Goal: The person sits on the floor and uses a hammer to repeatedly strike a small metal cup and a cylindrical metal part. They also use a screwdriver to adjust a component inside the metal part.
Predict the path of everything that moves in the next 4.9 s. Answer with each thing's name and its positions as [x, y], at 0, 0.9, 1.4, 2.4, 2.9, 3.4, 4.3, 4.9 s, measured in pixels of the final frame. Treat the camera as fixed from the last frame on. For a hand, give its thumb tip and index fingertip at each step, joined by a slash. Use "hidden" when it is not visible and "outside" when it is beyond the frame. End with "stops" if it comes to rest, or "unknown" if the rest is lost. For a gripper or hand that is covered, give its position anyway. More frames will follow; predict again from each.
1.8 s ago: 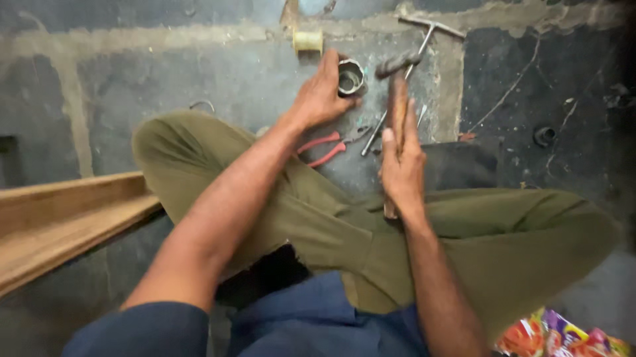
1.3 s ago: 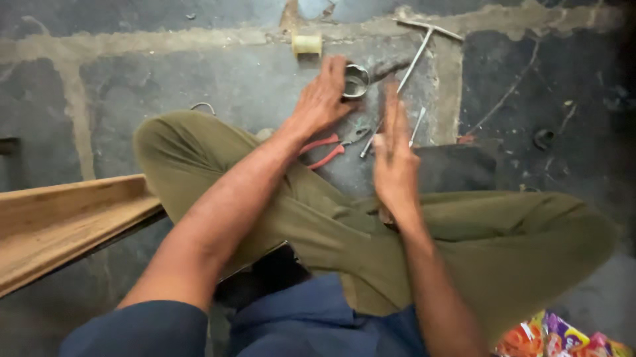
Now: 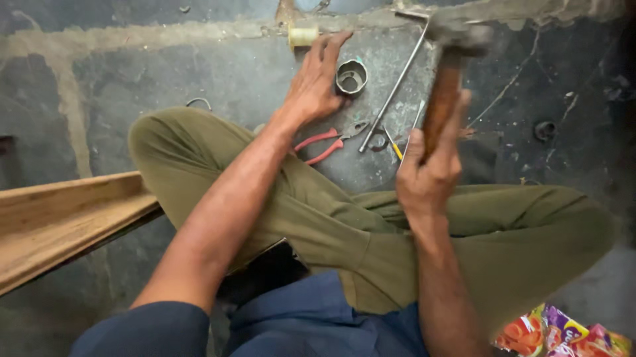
ball-peen hammer with wooden handle: [443, 99] [405, 99] [384, 110] [385, 110] [395, 110] [392, 106] [447, 112] [436, 119]
left hand: [346, 106]/[344, 44] [355, 99]/[350, 47] [358, 97]/[352, 50] [368, 106]/[354, 58] [360, 97]/[356, 50] [363, 93]/[346, 50] [340, 93]/[330, 57] [311, 157]/[291, 146]
right hand: [416, 130]/[464, 102] [394, 133]/[426, 93] [383, 139]/[401, 95] [388, 141]/[408, 100] [396, 145]/[421, 107] [391, 138]/[420, 105] [428, 102]/[452, 91] [326, 159]/[342, 159]

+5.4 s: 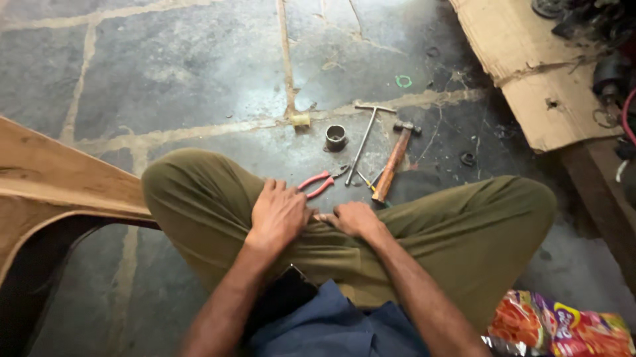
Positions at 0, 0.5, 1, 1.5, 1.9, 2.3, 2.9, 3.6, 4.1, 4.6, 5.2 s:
small open metal cup: [336, 137] [336, 137] [334, 143] [349, 171] [330, 144] hidden hidden hidden hidden hidden hidden
dark cylindrical metal part with studs: [611, 75] [611, 75] [611, 75] [611, 75] [611, 75] [611, 75] [611, 75] [611, 75] [558, 82] [501, 89] [332, 150]
left hand: [315, 210]/[297, 205] [300, 210]/[285, 206] [305, 199]/[298, 194] [305, 155]/[296, 152] [293, 142]/[286, 145] [292, 146]/[286, 149] [298, 154]/[289, 152] [286, 174]/[277, 171] [283, 168]/[276, 166] [323, 161]/[323, 160] [346, 175]/[325, 164]
right hand: [323, 219]/[341, 220] [328, 226]/[339, 222] [330, 169]/[334, 146] [358, 168]/[363, 160] [347, 121]/[342, 134] outside [399, 155]/[405, 138] [395, 165]/[398, 152] [589, 94]/[633, 75] [465, 131]/[486, 121] [372, 188]/[381, 179]

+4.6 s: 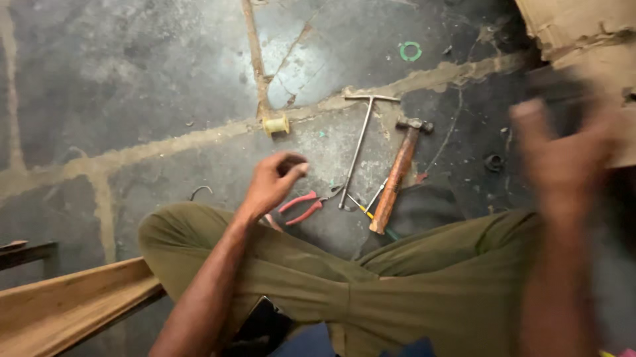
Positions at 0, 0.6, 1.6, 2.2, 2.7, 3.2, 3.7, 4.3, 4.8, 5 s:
ball-peen hammer with wooden handle: [397, 172] [397, 172] [397, 172] [397, 172] [397, 172] [397, 172] [397, 172] [415, 163] [333, 170] [356, 162]
dark cylindrical metal part with studs: [558, 101] [316, 165] [313, 158] [311, 161] [301, 154] [300, 158] stops
handleless steel screwdriver shaft: [378, 194] hidden [351, 163] [333, 181] [338, 176] [328, 163] [316, 143] [312, 141] [316, 142] [318, 143]
left hand: [307, 168]/[307, 163] [338, 178]/[313, 161] [327, 172]/[313, 143] [329, 174]/[318, 144] [318, 166]/[314, 139] [319, 166]/[317, 139] [320, 150]/[321, 145] [316, 149]/[317, 145] [320, 149]/[321, 147] [320, 151]/[323, 146]
right hand: [492, 130]/[524, 112] [371, 188]/[381, 177] [356, 177]/[356, 159] [344, 193]/[337, 177] [344, 182]/[346, 174] [325, 166]/[327, 159] [346, 147]/[355, 117] [405, 161]/[427, 140] [346, 184]/[361, 141] [347, 179]/[377, 130]

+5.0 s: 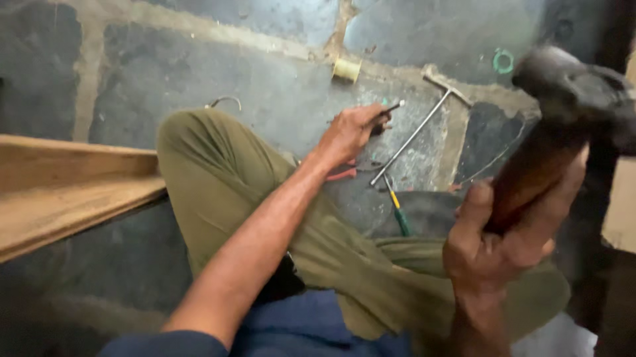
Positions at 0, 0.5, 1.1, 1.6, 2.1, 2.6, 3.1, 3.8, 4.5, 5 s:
ball-peen hammer with wooden handle: [532, 174] [540, 180] [588, 188] [529, 189] [444, 159] [433, 168] [447, 161] [459, 146] [441, 165] [441, 165]
dark cylindrical metal part with studs: [377, 125] [377, 124] [380, 125] [384, 125] [386, 128] [388, 130] [391, 133] [389, 128] [379, 138] [379, 140]
handleless steel screwdriver shaft: [387, 111] [381, 112] [388, 112] [389, 116] [395, 119] [393, 121] [392, 123] [391, 124] [407, 155] [420, 179]
left hand: [379, 120]/[383, 116] [377, 119]/[384, 113] [380, 120]/[387, 114] [382, 123]/[392, 116] [381, 127]/[396, 118] [383, 128]/[393, 123] [388, 130]/[403, 121] [390, 139]/[398, 117] [379, 149]/[389, 116] [375, 155]/[382, 121]
right hand: [469, 177]/[550, 147] [479, 185]/[574, 146] [486, 179]/[539, 156] [440, 182]/[477, 132] [439, 170]/[461, 132] [441, 190]/[466, 148] [457, 173]/[489, 130] [449, 165]/[476, 135] [396, 146]/[399, 139] [433, 188]/[432, 181]

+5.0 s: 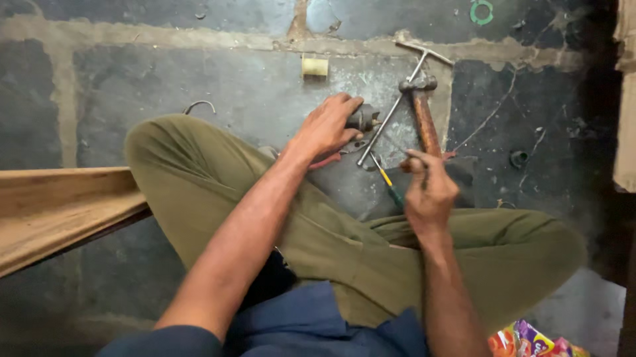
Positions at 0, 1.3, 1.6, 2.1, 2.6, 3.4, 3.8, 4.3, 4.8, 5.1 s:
ball-peen hammer with wooden handle: [426, 134] [428, 128] [430, 126] [501, 148] [605, 212] [465, 138] [424, 147] [426, 157] [415, 159] [583, 269]
dark cylindrical metal part with studs: [361, 118] [364, 119] [365, 117] [365, 120] [366, 119] [368, 122] [368, 124] [368, 123] [371, 123] [374, 121]
handleless steel screwdriver shaft: [402, 151] [377, 100] [377, 97] [379, 103] [378, 105] [375, 101] [375, 108] [376, 113] stops
left hand: [359, 134]/[361, 98] [368, 112]/[370, 104] [364, 109]/[369, 102] [364, 114]/[370, 104] [365, 116]/[373, 105] [362, 116]/[372, 101] [367, 118]/[372, 108] [370, 119]/[374, 111] stops
right hand: [417, 157]/[415, 150] [408, 129]/[436, 107] [422, 135]/[441, 122] [457, 173]/[506, 135] [433, 168]/[454, 130] [452, 171]/[491, 119] [422, 160]/[452, 104] [427, 179]/[458, 123] [433, 177]/[460, 130] [503, 211]/[563, 167]

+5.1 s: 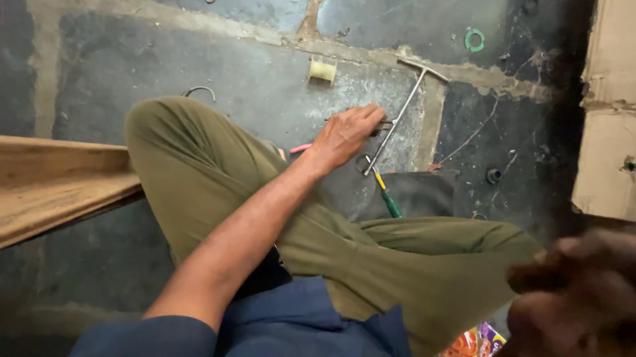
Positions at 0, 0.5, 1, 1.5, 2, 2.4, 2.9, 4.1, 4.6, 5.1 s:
ball-peen hammer with wooden handle: [566, 270] [568, 276] [573, 281] [479, 124] [429, 130] [428, 137] [428, 137] [428, 137] [419, 136] [506, 151]
handleless steel screwdriver shaft: [378, 123] [383, 124] [383, 123] [385, 120] [374, 145] [370, 162] [414, 149] [367, 102] [378, 113] [385, 117]
left hand: [371, 127]/[377, 121] [372, 126]/[381, 118] [375, 126]/[383, 119] [375, 128]/[382, 106] [366, 144]/[374, 108] [362, 146]/[373, 113] [371, 145]/[358, 120] [374, 115]/[380, 109] [381, 126]/[383, 119] [380, 128]/[384, 116]
right hand: [497, 217]/[553, 182] [486, 212]/[541, 176] [477, 212]/[522, 176] [460, 139]/[498, 109] [417, 142]/[435, 124] [368, 166]/[376, 161] [415, 149]/[422, 146] [421, 138]/[439, 129] [402, 150]/[422, 137] [480, 179]/[509, 159]

